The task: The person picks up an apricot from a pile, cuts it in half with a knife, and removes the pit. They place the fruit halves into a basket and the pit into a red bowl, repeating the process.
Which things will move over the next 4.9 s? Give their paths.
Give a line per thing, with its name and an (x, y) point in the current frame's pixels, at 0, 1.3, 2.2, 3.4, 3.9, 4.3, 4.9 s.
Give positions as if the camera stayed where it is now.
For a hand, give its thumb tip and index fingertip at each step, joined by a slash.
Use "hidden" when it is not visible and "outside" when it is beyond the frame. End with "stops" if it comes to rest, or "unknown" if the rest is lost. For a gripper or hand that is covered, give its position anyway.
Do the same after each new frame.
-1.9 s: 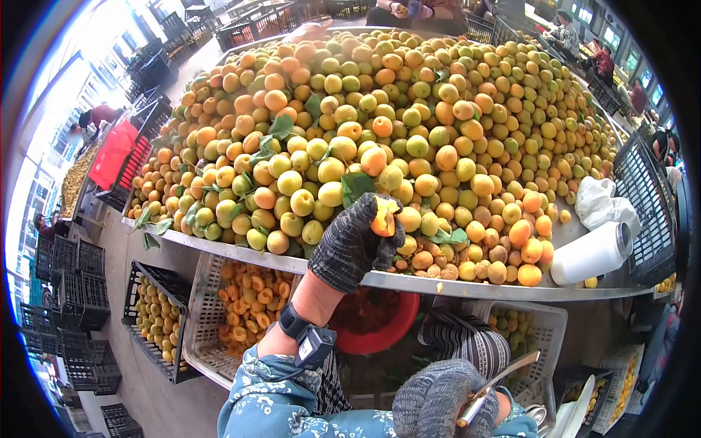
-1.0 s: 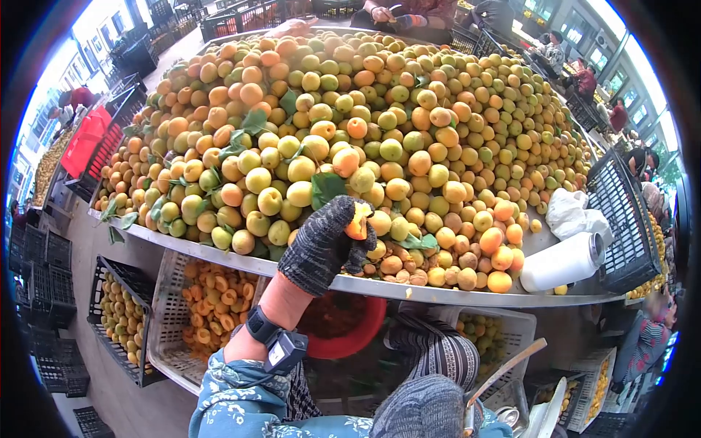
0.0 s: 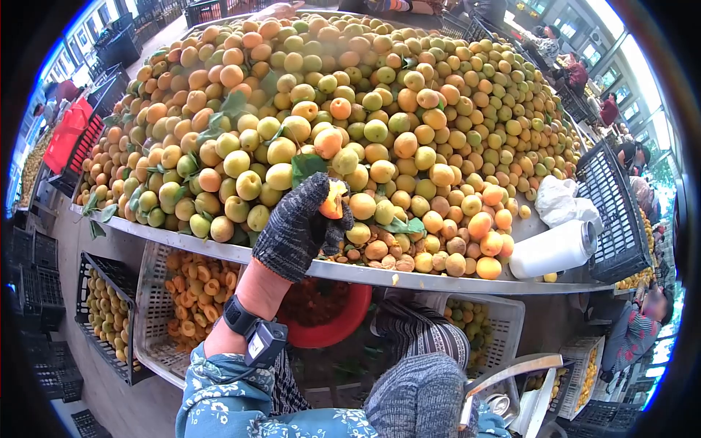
curved pitting knife with red handle: (482, 383) (442, 280) (416, 363) (443, 377) (445, 377) (453, 367) (455, 362)
smooth orange apricot half: hidden (406, 305) (403, 407) hidden hidden hidden hidden
left hand: (325, 195)/(339, 191) (318, 179)/(347, 195) (332, 187)/(345, 197) (328, 183)/(346, 192) (324, 176)/(345, 188) (327, 178)/(350, 196) (331, 179)/(352, 194)
right hand: (495, 377)/(452, 385) (437, 310)/(407, 270) (431, 411)/(368, 397) (428, 432)/(391, 410) (428, 426)/(390, 403) (437, 418)/(398, 395) (440, 417)/(398, 392)

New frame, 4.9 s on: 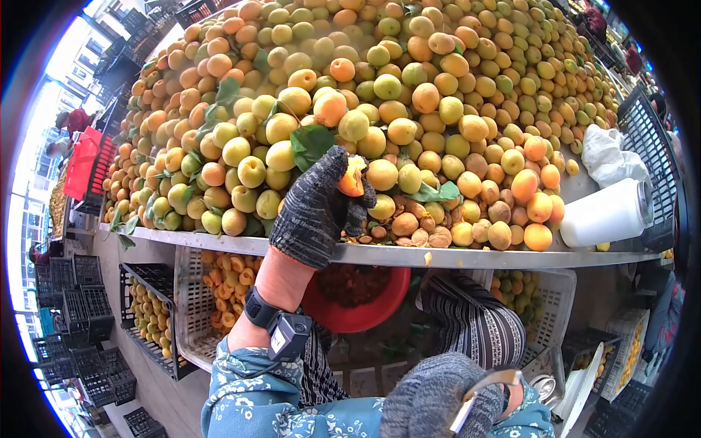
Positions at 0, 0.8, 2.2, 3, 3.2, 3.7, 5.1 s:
curved pitting knife with red handle: (482, 385) (485, 396) outside outside (565, 425) (500, 364) (433, 293)
ragged orange apricot half: (352, 176) (350, 176) (386, 248) (481, 366) (487, 366) (386, 333) (375, 296)
left hand: (327, 150)/(360, 163) (326, 147)/(359, 163) (373, 230)/(399, 236) (478, 378)/(497, 340) (472, 375)/(500, 339) (378, 342)/(409, 311) (360, 260)/(380, 272)
right hand: outside/(404, 419) outside/(396, 420) outside (534, 434)/(539, 433) (555, 420)/(563, 412) (460, 364)/(464, 337) (392, 314)/(402, 285)

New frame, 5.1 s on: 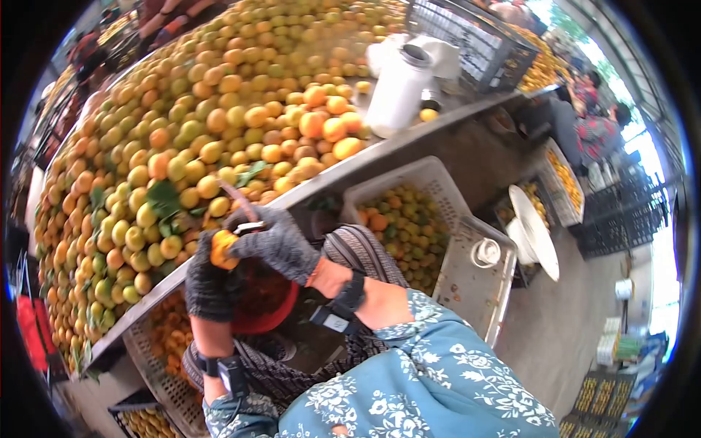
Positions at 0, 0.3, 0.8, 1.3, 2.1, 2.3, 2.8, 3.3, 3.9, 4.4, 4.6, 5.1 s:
curved pitting knife with red handle: (252, 221) (260, 213) (273, 207) (265, 215) (219, 152) (218, 165) (218, 178) (237, 174) hidden hidden hidden (221, 185)
ragged orange apricot half: (225, 250) (228, 242) (233, 239) (212, 248) (214, 251) (217, 251) (227, 252) (222, 253) (229, 245) (237, 236) (212, 254) (202, 258)
left hand: (205, 235)/(225, 237) (220, 241)/(225, 229) (232, 258)/(224, 224) (213, 272)/(207, 224) (235, 264)/(214, 227) (239, 262)/(219, 227) (244, 261)/(229, 231) (238, 264)/(228, 236) (254, 258)/(226, 225) (235, 241)/(230, 219) (226, 267)/(210, 241) (220, 279)/(215, 276)
right hand: (234, 249)/(231, 230) (239, 242)/(237, 219) (260, 222)/(250, 216) (245, 227)/(243, 221) (193, 157)/(195, 145) (185, 177)/(189, 164) (187, 191)/(190, 182) (230, 156)/(221, 168) (215, 174)/(205, 180) (220, 169)/(224, 182) (213, 170)/(212, 185) (211, 162)/(203, 176)

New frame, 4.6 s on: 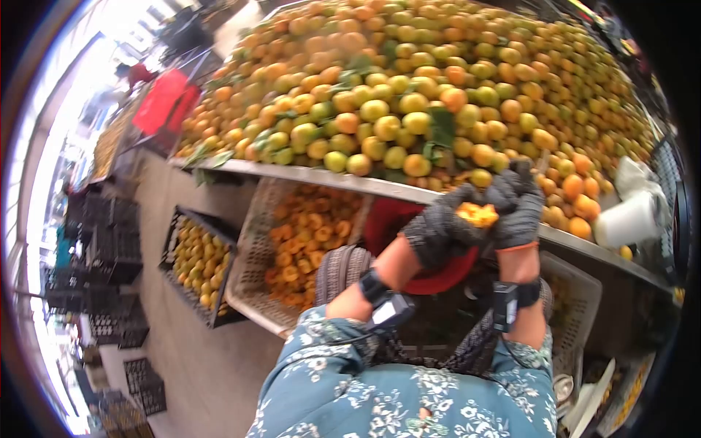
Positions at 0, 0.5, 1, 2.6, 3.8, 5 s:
curved pitting knife with red handle: hidden (538, 183) (519, 182) (546, 182) (544, 181) (550, 182)
ragged orange apricot half: (476, 215) (475, 213) (460, 195) (501, 392) hidden (530, 296)
left hand: (481, 236)/(480, 203) (470, 240)/(476, 236) (464, 219)/(465, 186) (453, 412)/(520, 378) (456, 418)/(507, 392) (496, 315)/(537, 283)
right hand: (529, 161)/(521, 170) (544, 160)/(531, 162) (491, 192)/(489, 172) (537, 181)/(518, 176) (534, 180)/(518, 178) (541, 177)/(526, 174)

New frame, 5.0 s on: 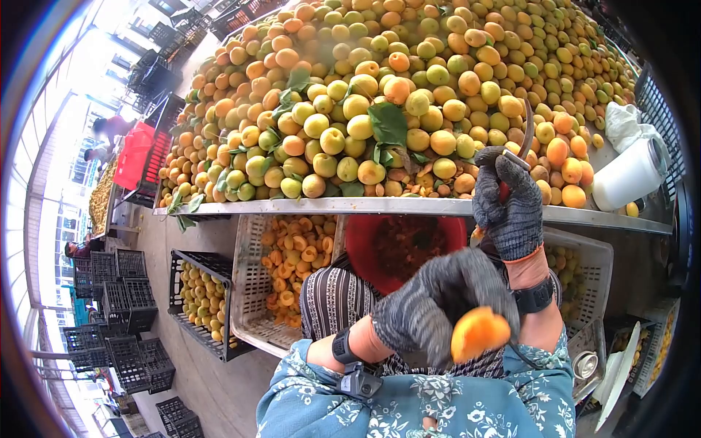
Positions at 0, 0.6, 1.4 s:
ragged orange apricot half: (479, 334) (503, 313) hidden
left hand: (423, 367)/(495, 311) (484, 351)/(510, 286) (474, 430)/(509, 425)

